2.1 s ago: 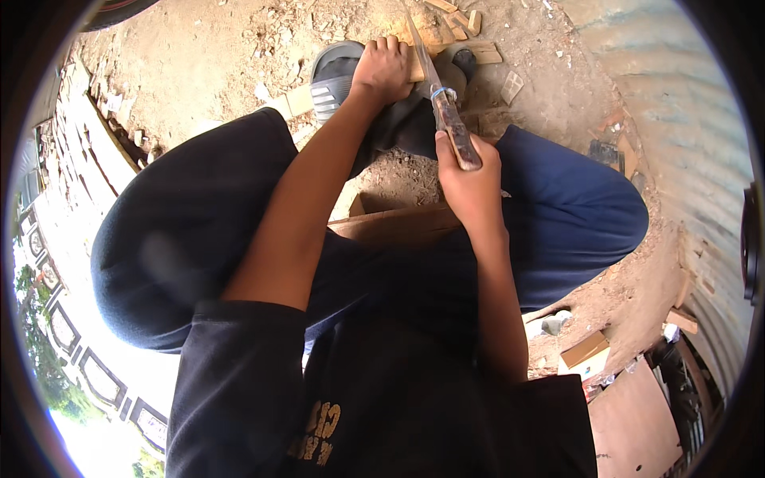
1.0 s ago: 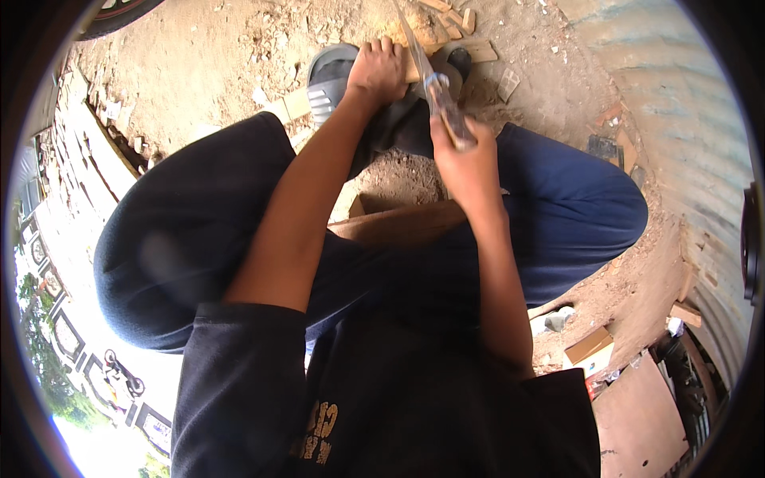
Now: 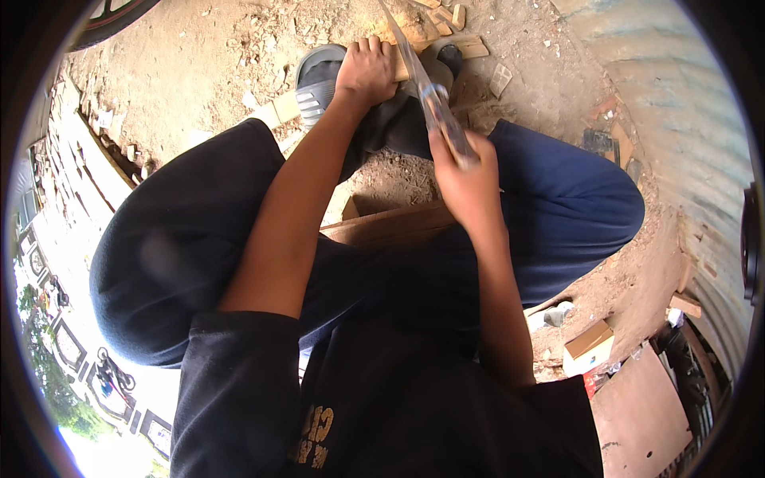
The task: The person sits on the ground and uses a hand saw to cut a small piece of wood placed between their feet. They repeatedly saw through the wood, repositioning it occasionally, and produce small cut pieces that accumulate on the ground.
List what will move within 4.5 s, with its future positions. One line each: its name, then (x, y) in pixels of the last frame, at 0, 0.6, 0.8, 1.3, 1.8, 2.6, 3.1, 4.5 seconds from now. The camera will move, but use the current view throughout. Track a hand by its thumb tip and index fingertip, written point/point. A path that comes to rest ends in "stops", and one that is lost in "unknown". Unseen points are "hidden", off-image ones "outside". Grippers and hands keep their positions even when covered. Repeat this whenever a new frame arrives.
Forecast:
hand saw with wooden handle: (427, 90) (434, 130) (426, 86) (432, 106) (442, 143) (451, 165) (455, 165) (465, 180)
small wooden block: (393, 65) (394, 69) (396, 64) (393, 65) (395, 65) (392, 58) (386, 46) (388, 42)
left hand: (391, 77)/(379, 53) (390, 76)/(377, 54) (394, 76)/(381, 53) (394, 78)/(380, 52) (390, 82)/(375, 62) (385, 66)/(378, 62) (408, 60)/(376, 46) (399, 71)/(374, 36)
right hand: (435, 147)/(439, 162) (440, 183)/(448, 195) (433, 141)/(440, 156) (441, 167)/(446, 175) (451, 207)/(456, 220) (456, 244)/(461, 252) (465, 259)/(471, 271) (476, 271)/(480, 288)

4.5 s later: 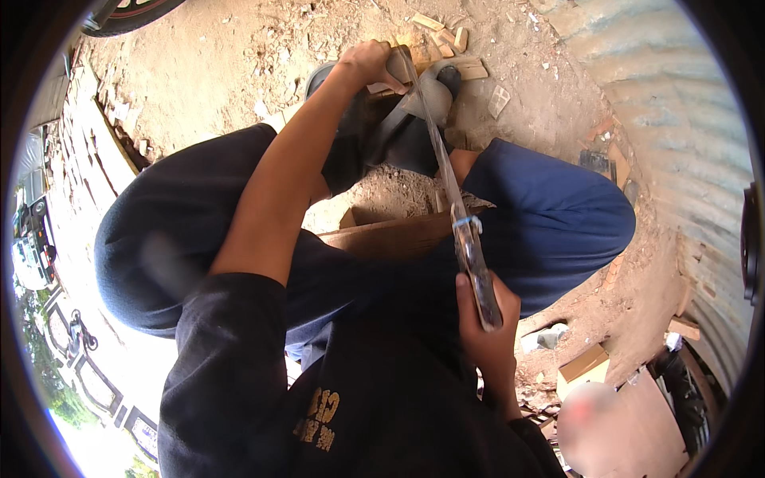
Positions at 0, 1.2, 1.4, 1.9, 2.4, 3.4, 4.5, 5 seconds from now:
hand saw with wooden handle: (453, 194) (446, 190) (450, 207) (444, 208) (446, 195) (444, 189) (454, 207) (444, 181)
left hand: (401, 93)/(379, 58) (398, 91)/(385, 68) (405, 88)/(384, 71) (404, 89)/(385, 72) (402, 91)/(380, 74) (401, 90)/(377, 68) stops
right hand: (462, 280)/(466, 298) (456, 274)/(473, 230) (465, 300)/(482, 254) (452, 285)/(471, 245) (454, 271)/(471, 232) (445, 263)/(461, 223) (456, 276)/(469, 237) (450, 256)/(467, 220)

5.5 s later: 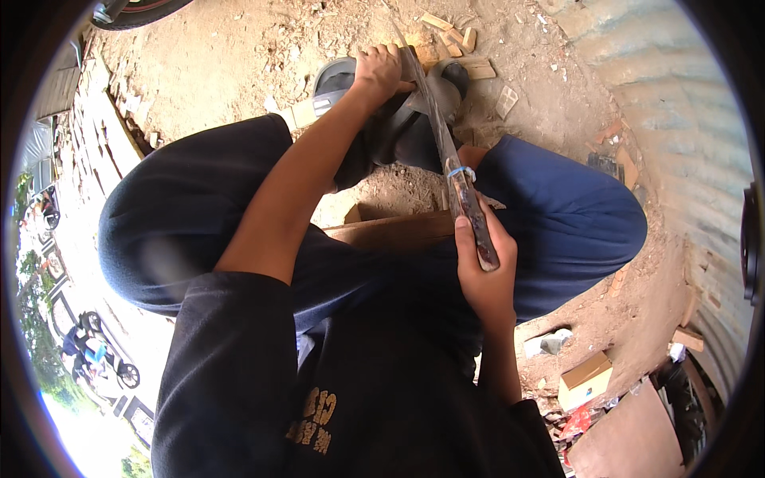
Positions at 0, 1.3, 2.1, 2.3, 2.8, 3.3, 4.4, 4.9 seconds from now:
hand saw with wooden handle: (447, 151) (437, 144) (439, 143) (440, 174) (437, 138) (442, 193) (430, 167) (424, 105)
left hand: (413, 89)/(386, 48) (385, 86)/(386, 58) (383, 91)/(383, 60) (384, 90)/(382, 59) (388, 89)/(387, 60) (385, 89)/(387, 58) (388, 87)/(389, 61) (390, 85)/(391, 59)
right hand: (458, 215)/(470, 184) (439, 221)/(451, 191) (435, 207)/(452, 173) (441, 228)/(452, 199) (447, 216)/(457, 189) (442, 247)/(454, 216) (430, 215)/(441, 186) (424, 157)/(429, 139)

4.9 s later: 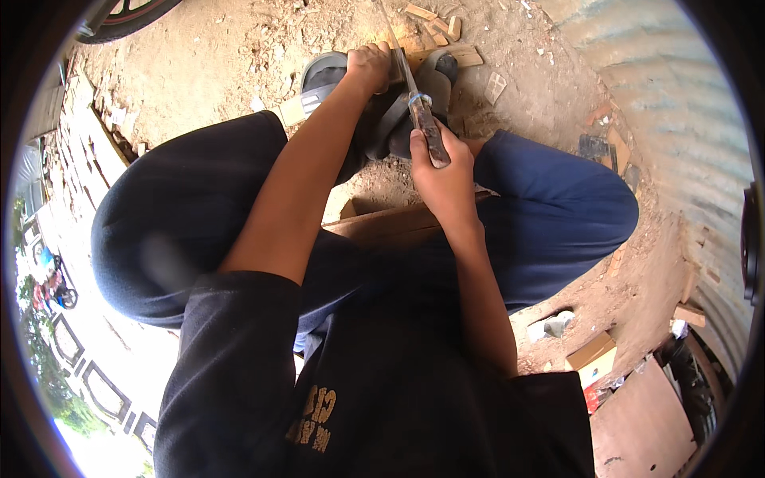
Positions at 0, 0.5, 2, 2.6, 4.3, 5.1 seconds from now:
hand saw with wooden handle: (416, 98) (426, 141) (431, 163) (436, 154) (429, 152) (440, 191)
right hand: (419, 150)/(422, 132) (427, 189)/(430, 164) (437, 214)/(444, 183) (444, 219)/(454, 192) (440, 240)/(453, 207) (443, 247)/(455, 214)

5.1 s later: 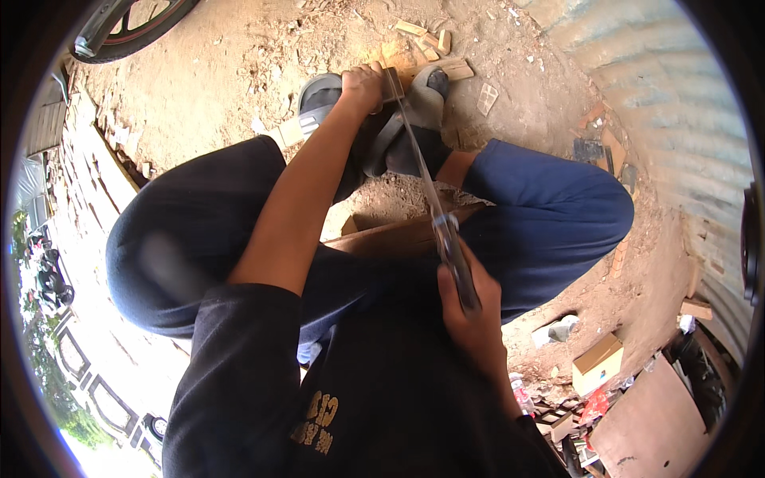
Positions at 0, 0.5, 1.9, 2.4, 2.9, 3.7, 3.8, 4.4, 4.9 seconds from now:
hand saw with wooden handle: (434, 201) (432, 182) (470, 77) (492, 109) (482, 106) (481, 107) (482, 107) (511, 87) (448, 100)
small wooden block: (384, 86) (384, 84) (389, 78) outside outside outside outside hidden outside
left hand: (371, 97)/(369, 72) (372, 98)/(369, 70) (392, 97)/(375, 59) unknown
right hand: (438, 254)/(451, 222) (443, 247)/(453, 216) (480, 165)/(499, 133) (501, 148)/(496, 142) (476, 154)/(478, 149) (476, 155)/(479, 153) (479, 152)/(479, 155) (509, 207)/(506, 172) (458, 198)/(458, 157)

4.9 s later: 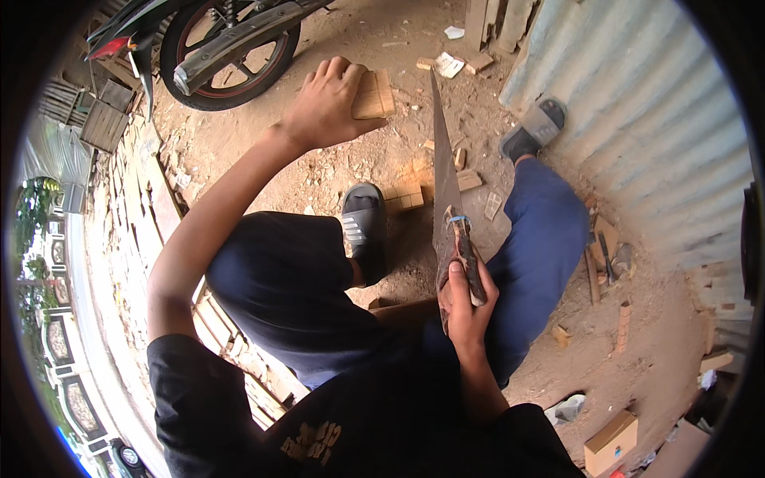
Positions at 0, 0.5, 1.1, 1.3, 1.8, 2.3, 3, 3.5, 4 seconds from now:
hand saw with wooden handle: (448, 203) (447, 205) (427, 218) (421, 215) (417, 206) (406, 196) (420, 247) (427, 268) (424, 254)
small wooden block: (368, 96) (389, 166) (399, 192) (399, 192) (402, 192) (400, 190) (396, 185) stops
left hand: (380, 124)/(359, 68) (392, 189)/(383, 151) (407, 212)/(393, 181) (411, 215)/(395, 178) (411, 211)/(395, 178) (409, 212)/(393, 179) (411, 210)/(386, 172) stops
right hand: (453, 265)/(455, 242) (450, 261)/(452, 242) (434, 263)/(440, 250) (431, 260)/(438, 248) (424, 242)/(432, 233) (410, 230)/(418, 219) (431, 304)/(444, 277) (434, 316)/(447, 288) (433, 303)/(443, 282)

